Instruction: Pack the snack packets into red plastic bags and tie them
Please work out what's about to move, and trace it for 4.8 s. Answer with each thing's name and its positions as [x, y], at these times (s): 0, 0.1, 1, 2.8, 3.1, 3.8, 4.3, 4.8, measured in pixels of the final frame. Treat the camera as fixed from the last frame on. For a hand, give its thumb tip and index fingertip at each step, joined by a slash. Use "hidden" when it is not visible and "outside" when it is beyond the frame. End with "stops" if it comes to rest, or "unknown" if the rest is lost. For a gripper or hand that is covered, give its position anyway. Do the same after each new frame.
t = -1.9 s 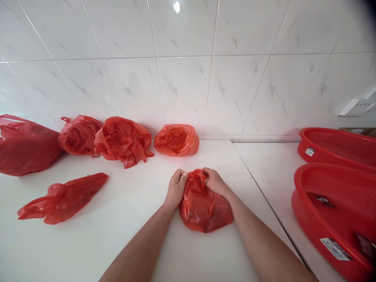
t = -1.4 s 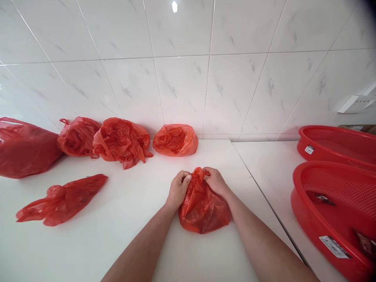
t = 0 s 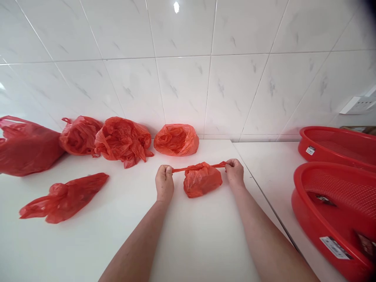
red plastic bag: [203, 180] [202, 180] [111, 188] [80, 206] stops
red plastic bag: hidden hidden hidden [187, 154] [162, 122] [188, 181] [211, 178] [211, 179]
open red bag holding spare bags: [176, 140] [176, 140] [176, 140] [192, 155] [196, 150] [186, 142] stops
left hand: [169, 167]/[171, 172] [171, 167]/[172, 170] [117, 182]/[116, 180] [186, 157]/[180, 157] [155, 130]/[152, 134] [194, 189]/[201, 194] [184, 189]/[189, 180] [193, 191]/[200, 197]
right hand: [227, 166]/[226, 164] [225, 166]/[223, 164] [200, 175]/[203, 181] [205, 166]/[205, 162] [206, 164]/[207, 161] [205, 167]/[203, 170] [240, 162]/[238, 163] [207, 189]/[199, 189]

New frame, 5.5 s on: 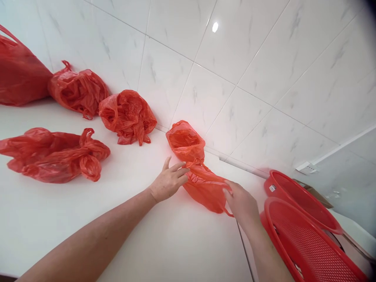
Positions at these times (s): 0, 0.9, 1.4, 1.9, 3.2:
red plastic bag: [207, 188] [195, 207] [196, 212] [202, 207] [198, 200]
red plastic colander basket: [305, 244] [305, 244] [305, 244] [305, 244] outside
right hand: [225, 189]/[222, 183] [201, 238]/[199, 248] [205, 204]/[206, 193] [216, 200]/[213, 191] outside/[262, 260]

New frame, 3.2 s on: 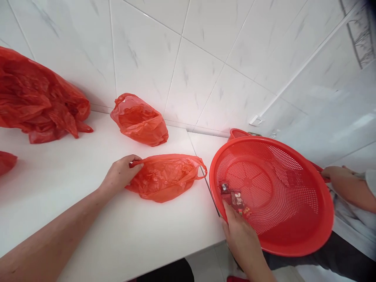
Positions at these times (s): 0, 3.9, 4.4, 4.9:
red plastic colander basket: [270, 194] [250, 195] stops
red and orange snack packets: [245, 210] hidden hidden [251, 160]

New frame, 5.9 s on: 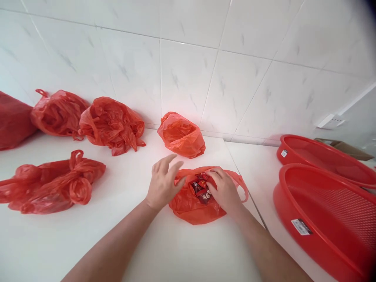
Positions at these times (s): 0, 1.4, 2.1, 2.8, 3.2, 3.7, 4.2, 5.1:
dark snack packets: [201, 192] [201, 192] [201, 192] [201, 192] [198, 187] [197, 183] stops
red and orange snack packets: [204, 182] [202, 173] [201, 177] [199, 174] [187, 176] [186, 177] [187, 177] [185, 181]
left hand: [181, 176]/[183, 166] [184, 173]/[186, 175] [186, 171]/[185, 173] [184, 174]/[182, 177] [187, 180]/[188, 177] [186, 181]/[188, 177] [186, 181]/[187, 177] [191, 185]/[189, 183]
right hand: [211, 181]/[204, 174] [216, 175]/[210, 175] [216, 175]/[211, 172] [214, 181]/[209, 177] [202, 183]/[200, 181] [197, 186]/[197, 181] [201, 178]/[199, 173] [197, 187]/[199, 182]

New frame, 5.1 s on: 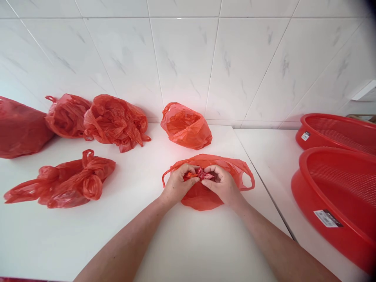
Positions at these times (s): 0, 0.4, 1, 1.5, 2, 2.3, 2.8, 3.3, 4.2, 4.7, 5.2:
dark snack packets: [205, 176] [205, 177] [209, 180] [209, 181] [212, 181] [213, 171] [208, 175] [208, 179] [203, 177] [203, 177] [209, 179]
red and orange snack packets: [190, 175] [191, 175] [202, 172] [210, 169] [210, 169] [210, 169] [210, 169] [202, 171] [201, 179] [203, 181] [200, 183]
left hand: [197, 178]/[195, 176] [199, 178]/[196, 176] [197, 177]/[195, 177] [191, 172]/[194, 170] [191, 171]/[193, 173] [192, 171]/[191, 175] [193, 174]/[193, 176] [194, 175]/[196, 164] [197, 181]/[201, 167] [199, 182]/[204, 177] [192, 183]/[203, 186]
right hand: [204, 179]/[206, 174] [204, 180]/[205, 177] [221, 171]/[216, 168] [219, 179]/[215, 181] [216, 184]/[209, 180] [219, 172]/[217, 175] [215, 176]/[213, 180] [212, 174]/[210, 170] [207, 179]/[205, 180] [210, 176]/[209, 180] [213, 179]/[211, 176]

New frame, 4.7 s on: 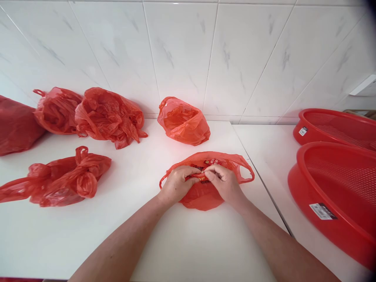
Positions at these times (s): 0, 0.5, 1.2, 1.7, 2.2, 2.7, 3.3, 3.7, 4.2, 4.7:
dark snack packets: [201, 174] [207, 175] [211, 173] [203, 174] [208, 180] [208, 180] [208, 180] [208, 180] [210, 180] [214, 165]
left hand: [197, 178]/[202, 173] [189, 179]/[201, 182] [190, 180]/[197, 178] [183, 178]/[195, 180] [184, 181]/[196, 179] [190, 183]/[197, 180] [190, 172]/[199, 166] [188, 171]/[194, 163] stops
right hand: [208, 172]/[206, 176] [211, 175]/[209, 172] [215, 175]/[212, 172] [209, 176]/[209, 179] [212, 171]/[206, 171] [212, 170]/[213, 171] [215, 168]/[212, 160] [218, 166]/[214, 158] [208, 183]/[209, 180] [218, 164]/[215, 169]

